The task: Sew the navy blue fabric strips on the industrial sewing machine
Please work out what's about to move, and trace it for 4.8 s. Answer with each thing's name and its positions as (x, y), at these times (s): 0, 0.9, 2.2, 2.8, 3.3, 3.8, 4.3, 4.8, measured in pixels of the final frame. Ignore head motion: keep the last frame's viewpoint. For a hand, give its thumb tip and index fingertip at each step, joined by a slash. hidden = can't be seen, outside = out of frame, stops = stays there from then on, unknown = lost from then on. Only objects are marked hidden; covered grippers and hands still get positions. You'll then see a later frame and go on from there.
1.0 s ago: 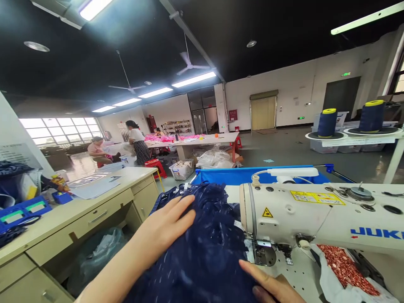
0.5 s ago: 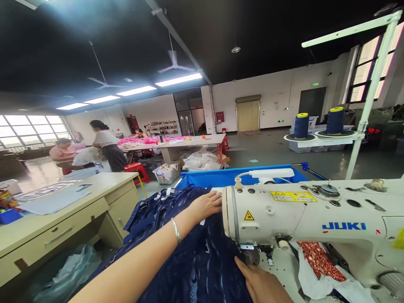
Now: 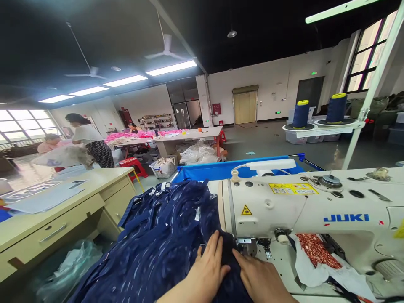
navy blue lace garment: (222, 259) (226, 264) (233, 274) (239, 280) stops
left hand: (217, 265)/(223, 238) (228, 235)/(236, 228) (209, 249)/(219, 241) (227, 261)/(237, 247) (222, 263)/(236, 246) stops
right hand: (248, 271)/(232, 251) (248, 267)/(236, 247) (256, 251)/(249, 248) (256, 252)/(249, 249) (254, 250)/(245, 249) (254, 251)/(246, 247) (253, 250)/(246, 249) (257, 256)/(249, 249)

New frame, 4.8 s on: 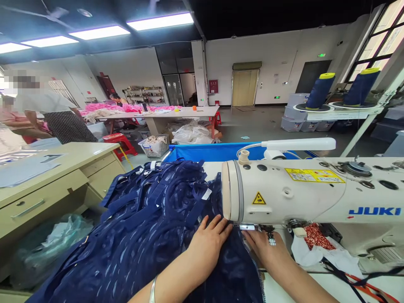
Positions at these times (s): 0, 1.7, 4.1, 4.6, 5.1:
navy blue lace garment: (232, 257) (232, 257) hidden hidden (215, 219)

